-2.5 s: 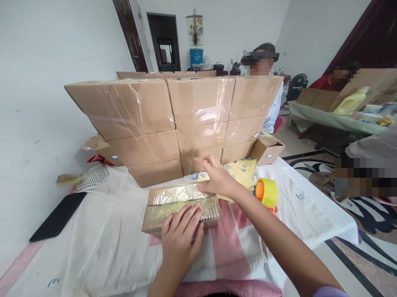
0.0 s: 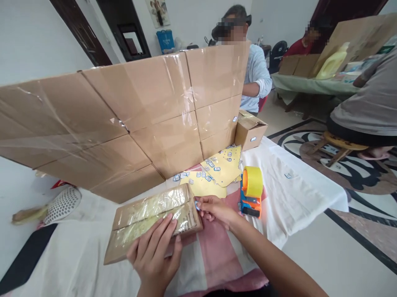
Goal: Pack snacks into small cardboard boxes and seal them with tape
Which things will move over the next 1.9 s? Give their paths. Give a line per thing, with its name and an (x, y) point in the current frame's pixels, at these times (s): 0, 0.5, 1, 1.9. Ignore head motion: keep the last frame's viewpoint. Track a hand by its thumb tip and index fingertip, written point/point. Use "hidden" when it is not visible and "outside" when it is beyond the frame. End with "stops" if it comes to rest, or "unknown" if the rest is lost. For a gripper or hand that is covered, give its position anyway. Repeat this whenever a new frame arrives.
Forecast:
small cardboard box with yellowish tape: (154, 223) (157, 220) (154, 214) (153, 211)
left hand: (174, 231)/(176, 220) (171, 232)/(174, 221) (166, 227)/(169, 218) (166, 226)/(167, 216)
right hand: (195, 203)/(202, 208) (193, 208)/(200, 209) (192, 204)/(192, 207) (191, 226)/(189, 204)

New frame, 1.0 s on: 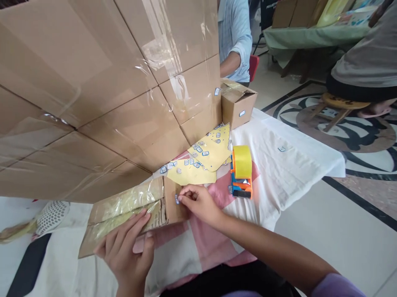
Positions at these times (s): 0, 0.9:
right hand: (176, 198)/(178, 200) (178, 220)/(174, 197)

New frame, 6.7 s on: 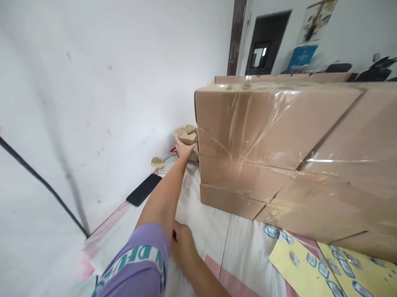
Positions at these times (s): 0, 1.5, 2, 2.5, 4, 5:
small cardboard box with torn flaps: (188, 140) hidden hidden outside (240, 282) (239, 276)
flat red snack packet: (174, 150) hidden (128, 175) (233, 244) (231, 267) (238, 261)

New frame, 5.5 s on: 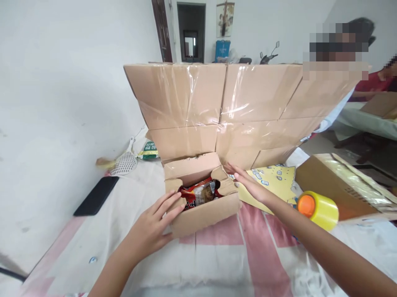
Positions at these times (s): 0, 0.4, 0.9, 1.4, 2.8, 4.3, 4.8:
small cardboard box with torn flaps: (201, 196) (199, 206) (197, 203) (195, 203) (201, 203) (197, 204) (197, 204)
tape dispenser with yellow roll: (316, 213) (316, 213) (316, 213) (316, 213) hidden (296, 249) (297, 238)
left hand: (175, 225)/(184, 206) (162, 212)/(166, 206) (204, 223)/(204, 216) (199, 220)/(202, 213) (205, 211)/(208, 196) outside unknown
right hand: (233, 173)/(226, 163) (227, 180)/(222, 187) (233, 186)/(220, 188) (250, 195)/(244, 183) unknown

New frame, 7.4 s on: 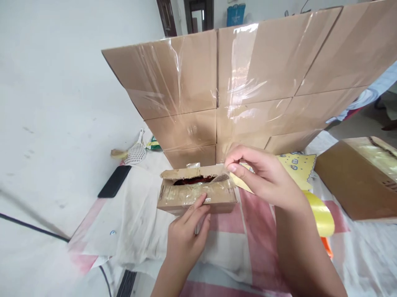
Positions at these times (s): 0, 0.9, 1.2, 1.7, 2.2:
strip of clear tape: (220, 180) (208, 185) (208, 184) (207, 181) (208, 180)
left hand: (204, 217)/(210, 209) (201, 191)/(206, 181) (198, 197)/(208, 187) (204, 200)/(212, 188) (207, 203)/(215, 197)
right hand: (225, 166)/(225, 174) (210, 180)/(210, 185) (208, 177)/(207, 181) (207, 174)/(208, 176) (208, 170)/(215, 163)

